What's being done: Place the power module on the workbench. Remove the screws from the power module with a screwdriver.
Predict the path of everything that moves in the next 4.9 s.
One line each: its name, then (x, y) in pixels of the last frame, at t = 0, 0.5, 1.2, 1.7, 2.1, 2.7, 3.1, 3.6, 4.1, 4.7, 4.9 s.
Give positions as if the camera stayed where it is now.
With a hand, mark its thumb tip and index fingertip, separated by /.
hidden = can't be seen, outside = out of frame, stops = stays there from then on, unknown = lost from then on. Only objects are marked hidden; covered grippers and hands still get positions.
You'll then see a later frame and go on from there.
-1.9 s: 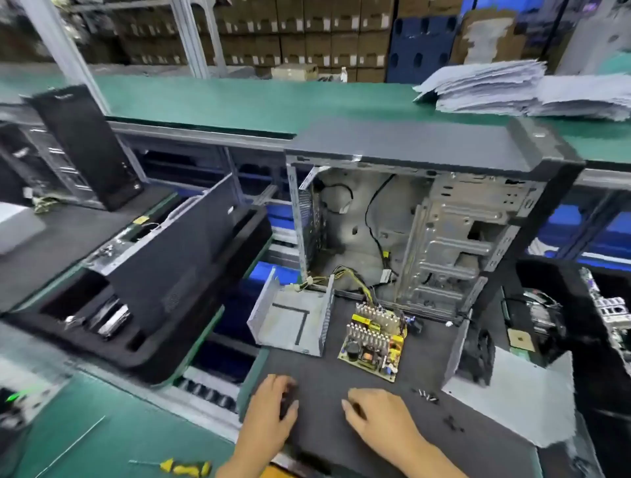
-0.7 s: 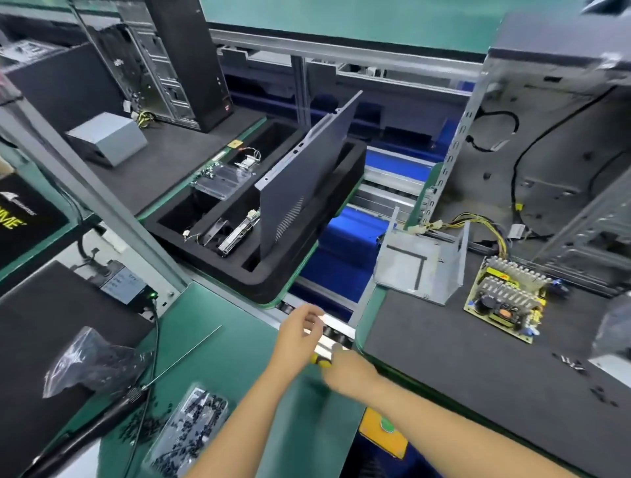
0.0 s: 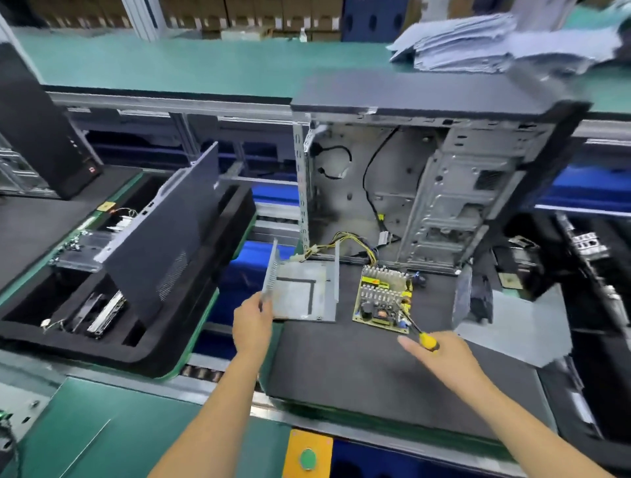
yellow and black screwdriver: (425, 338) (418, 292) (406, 267) (376, 299) (354, 336) (417, 291) (387, 320) (368, 322) (375, 314) stops
power supply circuit board: (385, 299) (385, 299) (384, 288) (355, 310) (343, 331) (355, 336) (353, 333) (352, 334) (356, 330) stops
U-shaped metal power supply tray: (302, 288) (305, 326) (310, 337) (354, 351) (362, 330) (366, 338) (363, 341) (361, 338) (363, 336) stops
left hand: (265, 296)/(268, 314) (254, 333)/(254, 347) (255, 323)/(264, 326) (310, 332)/(320, 326) (314, 334)/(326, 323) (316, 314)/(329, 304) (322, 301)/(340, 295) (321, 287)/(338, 292) stops
right hand: (399, 337)/(439, 356) (399, 290)/(404, 304) (391, 273)/(417, 286) (359, 295)/(368, 299) (356, 335)/(347, 329) (396, 301)/(417, 315) (362, 320)/(381, 334) (359, 321)/(372, 310) (367, 315)/(378, 308) stops

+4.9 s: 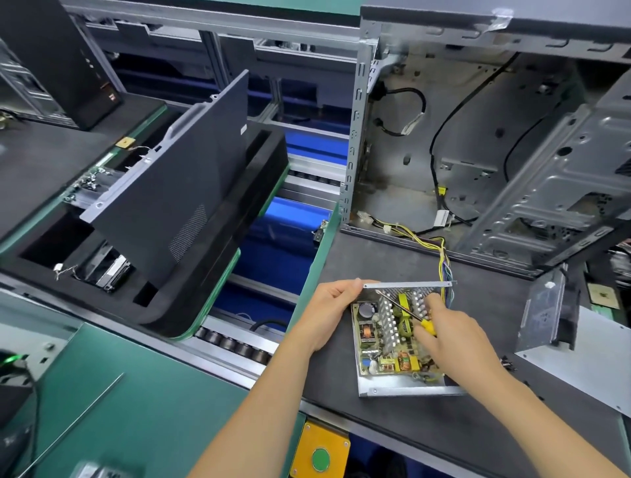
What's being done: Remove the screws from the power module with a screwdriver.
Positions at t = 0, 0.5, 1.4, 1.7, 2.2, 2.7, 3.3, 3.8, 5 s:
yellow and black screwdriver: (427, 325) (428, 326) (421, 328) (491, 321) (526, 374) (503, 322) (449, 290) (442, 284) (445, 280)
small silver screw: hidden hidden hidden hidden hidden hidden (389, 257) (369, 274) hidden
left hand: (361, 278)/(378, 283) (361, 275)/(377, 281) (363, 281)/(380, 282) (376, 308)/(380, 288) (362, 279)/(372, 260) (449, 304)/(451, 320) (386, 276)/(386, 296) (369, 267)/(358, 290) (362, 281)/(362, 306)
right hand: (414, 319)/(425, 308) (413, 321)/(426, 313) (405, 321)/(421, 312) (458, 313)/(470, 310) (509, 372)/(513, 373) (466, 315)/(468, 309) (433, 300)/(420, 269) (432, 290)/(418, 274) (442, 286)/(427, 271)

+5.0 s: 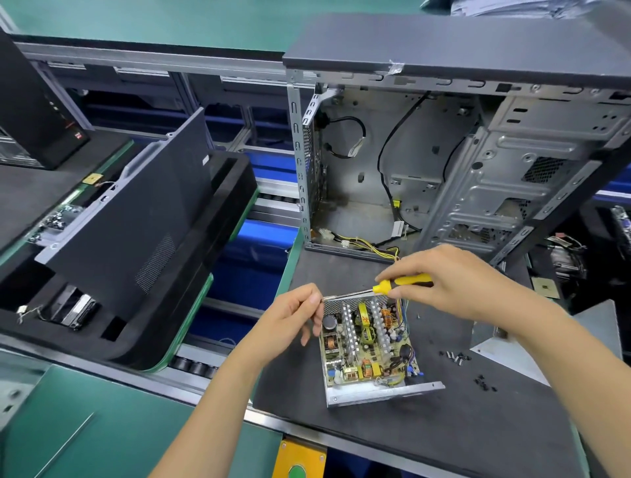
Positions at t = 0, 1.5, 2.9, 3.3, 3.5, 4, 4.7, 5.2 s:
yellow and black screwdriver: (386, 287) (325, 289) (328, 286) (333, 285) (332, 284) (366, 307) (372, 357) (376, 358)
left hand: (318, 295)/(319, 319) (312, 325)/(310, 319) (336, 346)/(324, 335) (336, 348)/(324, 336) (328, 345)/(325, 334) (322, 361)/(324, 357) (325, 362)/(332, 353) (326, 362)/(332, 353)
right hand: (384, 293)/(371, 281) (310, 297)/(323, 284) (313, 291)/(326, 280) (319, 285)/(334, 278) (319, 283)/(334, 277) (362, 304)/(375, 298) (375, 354)/(380, 347) (389, 344)/(393, 345)

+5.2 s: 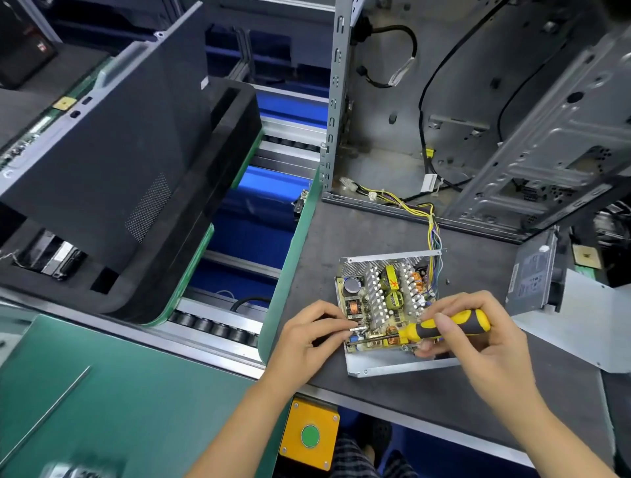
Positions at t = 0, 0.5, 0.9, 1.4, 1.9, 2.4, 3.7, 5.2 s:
yellow and black screwdriver: (422, 330) (430, 333) (426, 335) (425, 336) (422, 338) (414, 339) (388, 341) (379, 346)
left hand: (349, 327)/(356, 318) (353, 326)/(359, 317) (350, 327)/(357, 317) (349, 330)/(356, 319) (349, 329)/(355, 320) (350, 330)/(355, 320) (349, 330)/(354, 320) (350, 348)/(352, 344)
right hand: (438, 316)/(444, 317) (447, 317)/(453, 323) (439, 320)/(446, 325) (435, 322)/(443, 325) (431, 323)/(436, 326) (419, 327)/(427, 332) (382, 334)/(390, 334) (392, 361)/(386, 338)

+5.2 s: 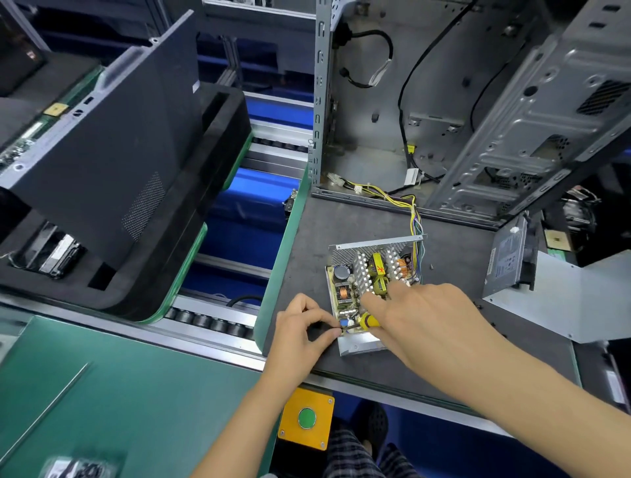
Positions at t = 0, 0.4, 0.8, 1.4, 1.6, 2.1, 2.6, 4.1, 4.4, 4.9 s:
yellow and black screwdriver: (368, 321) (362, 316) (355, 314) (357, 309) (356, 316) (358, 318) (355, 317) hidden (356, 322) (355, 319)
right hand: (380, 335)/(373, 313) (368, 308)/(370, 302) (375, 324)/(376, 307) (361, 293)/(359, 279) (357, 316)/(360, 294) (366, 290)/(375, 301) (367, 302)/(383, 309) (374, 312)/(365, 304) (372, 298)/(382, 305) (371, 294)/(363, 298)

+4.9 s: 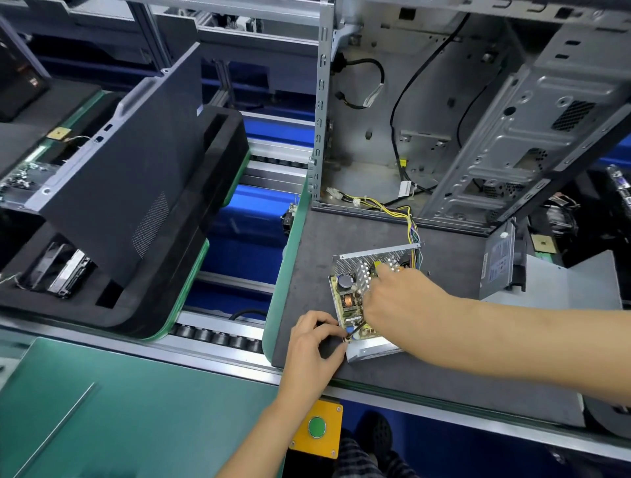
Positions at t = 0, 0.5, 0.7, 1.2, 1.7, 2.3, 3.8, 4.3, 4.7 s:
power supply circuit board: (372, 297) (371, 298) (373, 296) (373, 295) (373, 319) (370, 323) (394, 325) (382, 329) (415, 319)
U-shaped metal power supply tray: (382, 305) (381, 306) (382, 304) (381, 304) (380, 340) (380, 341) (406, 343) (398, 345) (424, 339)
left hand: (346, 342)/(347, 334) (345, 342)/(346, 332) (346, 341)/(346, 332) (344, 342)/(345, 333) (367, 324)/(358, 318) (362, 324)/(366, 315) (371, 319)/(374, 301) (366, 327)/(372, 313) (410, 291)/(419, 285)
right hand: (376, 299)/(368, 304) (373, 298)/(367, 310) (378, 306)/(360, 291) (376, 309)/(360, 304) (375, 305)/(352, 290) (363, 292)/(360, 290) (372, 294)/(356, 286) (363, 295)/(354, 290) (399, 269)/(376, 253)

